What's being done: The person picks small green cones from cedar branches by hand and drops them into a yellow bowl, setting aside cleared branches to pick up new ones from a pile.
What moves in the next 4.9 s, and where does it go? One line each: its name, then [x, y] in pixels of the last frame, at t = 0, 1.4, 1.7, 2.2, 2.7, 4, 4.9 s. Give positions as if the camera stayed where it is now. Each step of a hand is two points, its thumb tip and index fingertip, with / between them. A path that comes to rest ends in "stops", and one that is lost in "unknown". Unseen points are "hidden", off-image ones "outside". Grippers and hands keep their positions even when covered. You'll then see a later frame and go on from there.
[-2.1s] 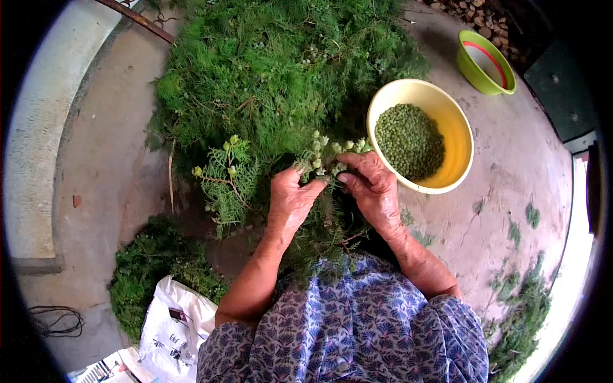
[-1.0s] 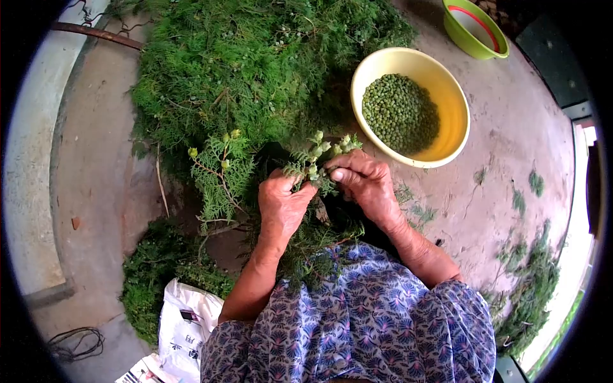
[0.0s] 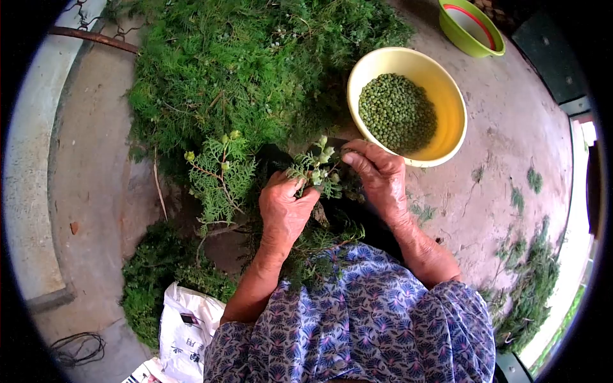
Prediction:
left hand: [313, 187]/[309, 180] [309, 186]/[310, 175] [306, 190]/[310, 175] [310, 184]/[309, 171] [310, 187]/[313, 173] [308, 180]/[306, 171] [311, 177]/[311, 164]
right hand: [344, 162]/[345, 151] [352, 170]/[339, 157] [346, 175]/[339, 168] [392, 147]/[384, 147] [342, 179]/[337, 184] [339, 175]/[340, 169] [338, 174]/[340, 162]

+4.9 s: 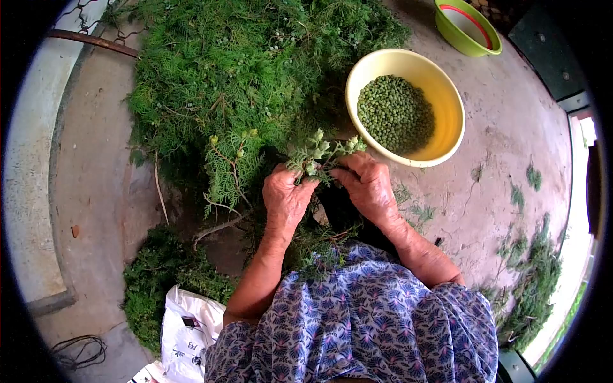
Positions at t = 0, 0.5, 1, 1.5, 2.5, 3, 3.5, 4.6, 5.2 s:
cedar branch with green cones: [305, 182] [300, 183] [301, 180] [301, 184] [301, 183] [305, 179] [303, 180] [297, 189] [289, 188]
left hand: [310, 178]/[310, 164] [306, 169]/[306, 163] [313, 174]/[308, 164] [310, 172]/[307, 158] [310, 172]/[310, 156] [309, 173]/[311, 155] [302, 166]/[301, 154] [303, 172]/[302, 166] [296, 167]/[297, 155]
right hand: [337, 174]/[339, 163] [366, 155]/[361, 154] [333, 172]/[334, 162] [348, 171]/[346, 164] [329, 172]/[330, 159] [326, 174]/[327, 170] [427, 113]/[427, 111] [424, 95]/[421, 83] [306, 167]/[305, 154]

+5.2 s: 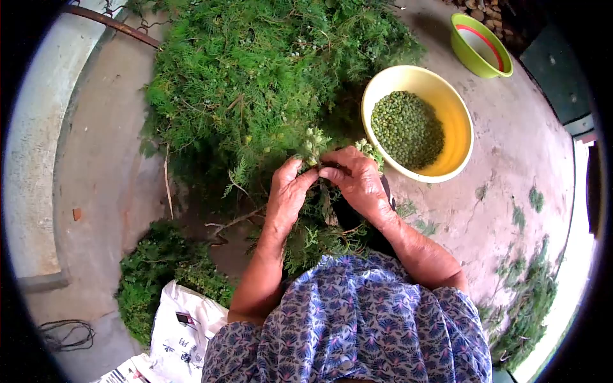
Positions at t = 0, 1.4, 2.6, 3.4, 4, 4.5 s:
cedar branch with green cones: [308, 190] [319, 191] [323, 193] [321, 194] stops
left hand: [317, 170]/[318, 159] [336, 172]/[333, 164] [340, 177]/[337, 173] [337, 176]/[335, 173] [331, 171]/[331, 169] [314, 160]/[306, 143]
right hand: [327, 170]/[327, 158] [345, 159]/[347, 146] [358, 147]/[358, 150] [367, 136]/[364, 139] [335, 167]/[338, 170] [422, 121]/[431, 115]

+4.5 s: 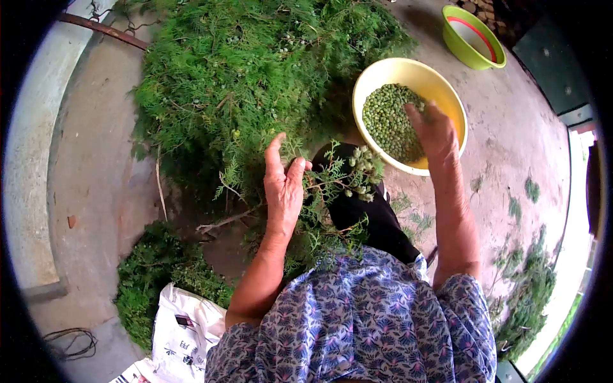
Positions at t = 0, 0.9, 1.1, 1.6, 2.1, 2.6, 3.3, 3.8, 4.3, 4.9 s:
cedar branch with green cones: [306, 191] [319, 193] [321, 190] [325, 193] [332, 193] [335, 191] [335, 190] [328, 190] stops
left hand: [303, 158]/[294, 141] [319, 164]/[308, 137] [338, 175]/[336, 164] [354, 179]/[350, 168] [359, 178]/[356, 168] [359, 174]/[359, 168] [359, 176]/[359, 171] [347, 171]/[344, 166] [347, 175]/[343, 172] [346, 175]/[343, 173]
right hand: [414, 114]/[423, 107] [372, 155]/[364, 146] [369, 155]/[364, 146] [376, 154]/[372, 143] [376, 164]/[371, 153] [378, 164]/[376, 154] [404, 137]/[401, 131] [374, 163]/[372, 156] [411, 139]/[408, 134] [358, 180]/[358, 167]

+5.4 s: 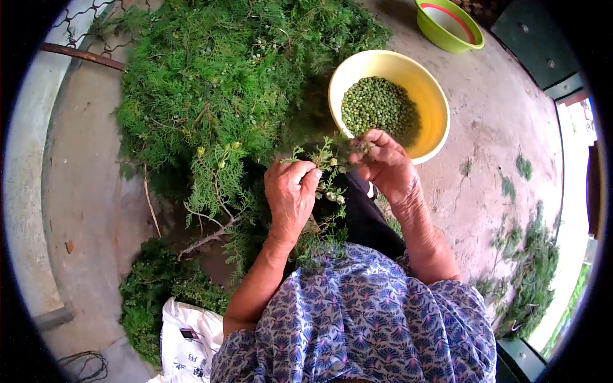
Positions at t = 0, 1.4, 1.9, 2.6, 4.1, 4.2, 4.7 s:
cedar branch with green cones: [303, 193] [313, 202] [313, 201] [301, 190] [309, 189] [308, 189] [299, 183]
left hand: [318, 172]/[313, 169] [329, 182]/[324, 181] [327, 180]/[322, 178] [317, 168]/[307, 164] [321, 171]/[311, 166] [320, 170]/[310, 165] [309, 162]/[301, 163]
right hand: [374, 141]/[369, 136] [345, 171]/[335, 159] [355, 161]/[347, 152] [388, 145]/[381, 144] [423, 112]/[417, 117] [431, 110]/[419, 118] [415, 117]/[411, 111]

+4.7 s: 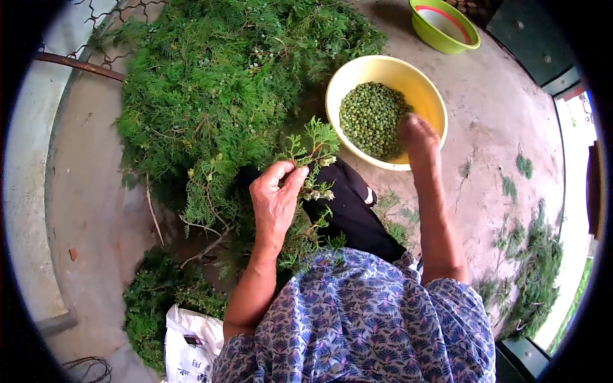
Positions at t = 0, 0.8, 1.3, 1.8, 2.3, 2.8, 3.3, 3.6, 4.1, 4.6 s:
left hand: [304, 171]/[297, 172] [307, 173]/[300, 178] [310, 173]/[302, 174] [320, 174]/[313, 176] [303, 170]/[296, 172] [294, 183]/[283, 150] [295, 182]/[276, 146] [299, 185]/[281, 145] [298, 188]/[290, 155] [305, 189]/[304, 177]
right hand: [410, 122]/[406, 117] [325, 177]/[338, 154] [333, 179]/[332, 166] [347, 161]/[348, 152] [383, 135]/[382, 133] [390, 137]/[383, 124] [385, 139]/[385, 128] [319, 186]/[317, 166] [320, 185]/[320, 170] [321, 184]/[321, 173]

